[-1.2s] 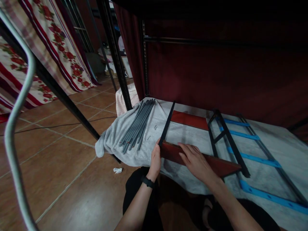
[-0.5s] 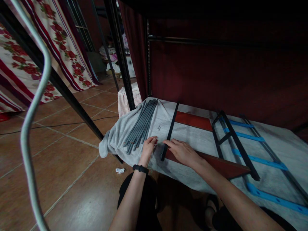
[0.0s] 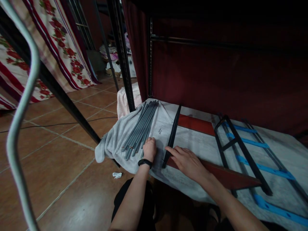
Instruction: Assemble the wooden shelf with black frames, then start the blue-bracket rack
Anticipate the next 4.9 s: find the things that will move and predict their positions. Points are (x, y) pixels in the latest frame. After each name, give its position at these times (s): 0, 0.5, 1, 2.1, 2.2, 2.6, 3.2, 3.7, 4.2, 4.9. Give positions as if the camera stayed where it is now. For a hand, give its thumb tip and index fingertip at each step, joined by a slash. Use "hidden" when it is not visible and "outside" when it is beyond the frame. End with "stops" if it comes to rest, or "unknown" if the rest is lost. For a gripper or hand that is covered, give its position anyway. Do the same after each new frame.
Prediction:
small metal screw: (159, 145) (161, 145) (165, 148) stops
left hand: (154, 144)/(155, 143) (161, 144)/(160, 141) (165, 147)/(163, 146) (166, 148)/(165, 147) (167, 148)/(166, 148) (167, 148)/(169, 146) (167, 150)/(165, 150) (166, 147)/(166, 145) (167, 150)/(167, 147) (166, 147)/(167, 147)

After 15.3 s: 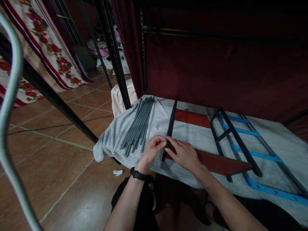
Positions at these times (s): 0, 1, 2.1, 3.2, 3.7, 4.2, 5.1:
left hand: (168, 143)/(166, 144) (167, 143)/(166, 144) (168, 143)/(166, 144) (167, 141)/(165, 145) (168, 142)/(164, 145) (167, 142)/(165, 145) (161, 152)/(163, 153)

